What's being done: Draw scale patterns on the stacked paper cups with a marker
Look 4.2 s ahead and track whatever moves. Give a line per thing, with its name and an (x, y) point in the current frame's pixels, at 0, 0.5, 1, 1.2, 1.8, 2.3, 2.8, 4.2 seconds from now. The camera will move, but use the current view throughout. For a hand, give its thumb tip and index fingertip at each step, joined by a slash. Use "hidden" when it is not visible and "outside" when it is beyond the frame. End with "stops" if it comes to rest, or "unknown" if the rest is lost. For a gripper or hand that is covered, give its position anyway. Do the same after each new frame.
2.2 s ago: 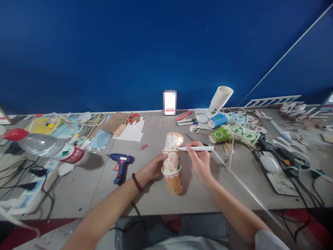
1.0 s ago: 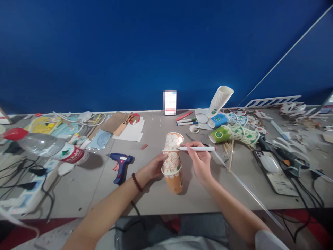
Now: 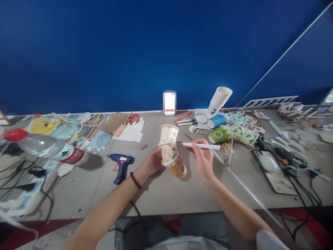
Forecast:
orange stacked paper cups: (170, 153) (164, 144) (166, 146) (166, 147) (168, 148) (168, 149) stops
white marker with red tip: (201, 146) (194, 128) (177, 133) (176, 135) (177, 134) (177, 134) (180, 132) (181, 132)
left hand: (161, 147)/(169, 144) (157, 140)/(161, 138) (162, 142)/(164, 136) (163, 144)/(164, 137) (165, 144)/(166, 138) (165, 144)/(166, 139) stops
right hand: (194, 143)/(193, 144) (182, 127)/(184, 127) (170, 134)/(170, 133) (169, 136)/(168, 135) (170, 136)/(170, 136) (171, 136)/(171, 137) (172, 136)/(172, 135) (173, 135)/(174, 135)

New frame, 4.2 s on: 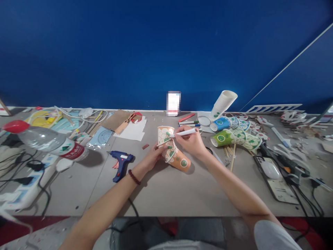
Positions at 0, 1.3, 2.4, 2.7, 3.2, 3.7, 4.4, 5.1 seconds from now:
left hand: (168, 146)/(169, 141) (168, 146)/(169, 141) (162, 142)/(165, 140) (163, 142)/(167, 139) (166, 143)/(169, 139) stops

